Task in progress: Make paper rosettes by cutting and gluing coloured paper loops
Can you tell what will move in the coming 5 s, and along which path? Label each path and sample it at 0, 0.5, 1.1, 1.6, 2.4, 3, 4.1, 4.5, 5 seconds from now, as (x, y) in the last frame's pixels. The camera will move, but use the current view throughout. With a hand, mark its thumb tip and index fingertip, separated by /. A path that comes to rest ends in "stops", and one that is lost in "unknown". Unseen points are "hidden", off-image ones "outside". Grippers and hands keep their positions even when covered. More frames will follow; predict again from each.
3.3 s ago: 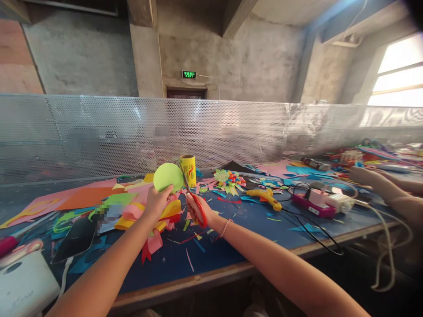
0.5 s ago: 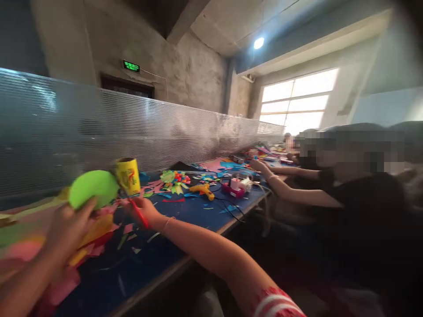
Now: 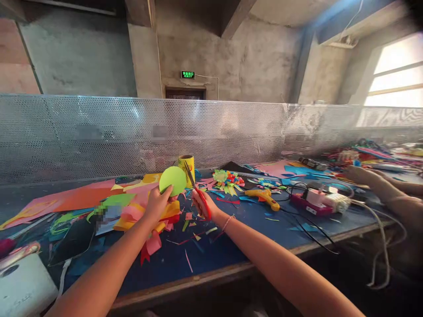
green paper circle: (172, 181) (170, 179) (171, 179) (171, 180) (174, 182) (189, 188) (158, 193) (195, 168) (179, 205)
red and yellow scissors: (200, 196) (196, 201) (197, 200) (196, 202) (202, 191) hidden (210, 202) stops
pink, yellow and red paper rosette: (145, 218) (145, 218) (145, 218) (145, 218) (145, 218) (150, 213) (146, 213) (142, 170) (153, 183)
left hand: (174, 185)/(173, 189) (170, 184)/(170, 190) (173, 185)/(172, 192) (171, 183)/(171, 185) (171, 188)/(170, 186) (168, 200)/(173, 193) (148, 190)/(149, 181) (129, 173)/(133, 170) (142, 178)/(148, 174)
right hand: (192, 189)/(194, 199) (189, 194)/(191, 203) (188, 192)/(192, 202) (190, 189)/(192, 204) (201, 193)/(201, 194) (198, 192)/(196, 191) (169, 185)/(167, 182) (203, 168)/(205, 167) (183, 194)/(169, 190)

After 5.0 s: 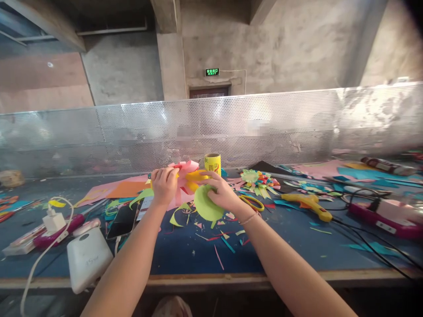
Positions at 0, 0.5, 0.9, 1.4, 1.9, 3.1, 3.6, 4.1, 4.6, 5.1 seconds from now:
green paper circle: (209, 203) (250, 171) (228, 171) (200, 208) (202, 212) (206, 208) (198, 195) (195, 177) (193, 192) (201, 185)
pink, yellow and red paper rosette: (185, 179) (185, 178) (201, 212) (198, 218) (199, 220) (199, 215) stops
yellow hot glue gun: (309, 203) (309, 203) (309, 203) (309, 203) (309, 203) hidden (303, 199) (261, 153) (223, 181) (230, 174)
left hand: (174, 174)/(179, 171) (171, 162)/(166, 153) (198, 192)/(197, 183) (195, 195)/(197, 191) (192, 216)/(200, 213) (205, 215)/(201, 214) (193, 199)/(193, 200) (190, 180)/(191, 178) (188, 190)/(188, 191) (195, 183)/(190, 186)
right hand: (213, 191)/(199, 187) (242, 165)/(242, 161) (229, 174)/(228, 159) (206, 204)/(198, 194) (207, 199)/(205, 194) (273, 190)/(273, 192) (295, 193)/(298, 194) (246, 163)/(251, 161) (222, 187)/(229, 187) (228, 182)/(233, 182)

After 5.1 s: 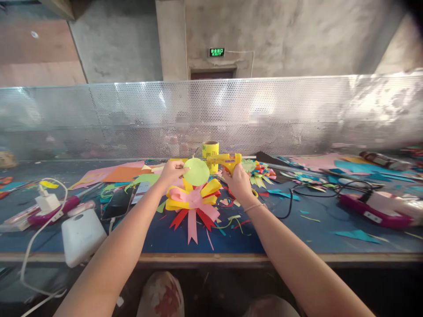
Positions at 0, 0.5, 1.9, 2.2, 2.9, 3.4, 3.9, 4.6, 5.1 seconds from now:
green paper circle: (196, 172) (198, 175) (187, 162) (187, 159) (191, 165) (187, 172) (192, 169) (191, 165) (190, 161)
yellow hot glue gun: (226, 161) (224, 162) (219, 166) (219, 167) (231, 159) (227, 162) (226, 163) (225, 163) (219, 166)
left hand: (190, 169)/(185, 172) (192, 171)/(189, 173) (181, 162)/(179, 164) (183, 165)/(181, 162) (187, 171)/(187, 170) (179, 176)/(179, 175) (185, 170)/(180, 173) (186, 167)/(184, 168) (184, 164)/(182, 168)

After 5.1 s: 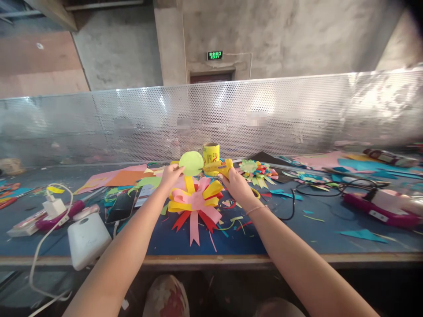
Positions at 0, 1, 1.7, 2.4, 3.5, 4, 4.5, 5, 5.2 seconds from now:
yellow hot glue gun: (220, 167) hidden (222, 165) (205, 183) (208, 176) (209, 177) (212, 180) stops

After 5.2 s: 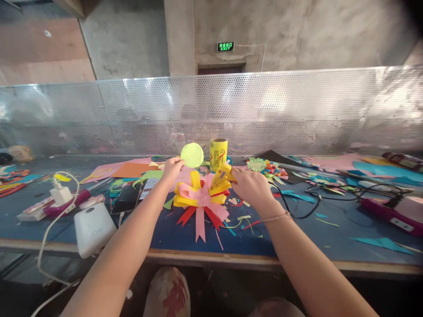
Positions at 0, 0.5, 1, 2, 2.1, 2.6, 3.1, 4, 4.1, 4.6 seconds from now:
yellow hot glue gun: (223, 175) (224, 178) (224, 180) (209, 177) (208, 178) (208, 179) (208, 178) (208, 179) stops
right hand: (238, 180)/(234, 176) (237, 183)/(236, 177) (239, 185)/(236, 182) (219, 184)/(220, 181) (218, 185)/(219, 181) (220, 185)/(219, 181) (218, 185)/(219, 182) (218, 187)/(219, 182) stops

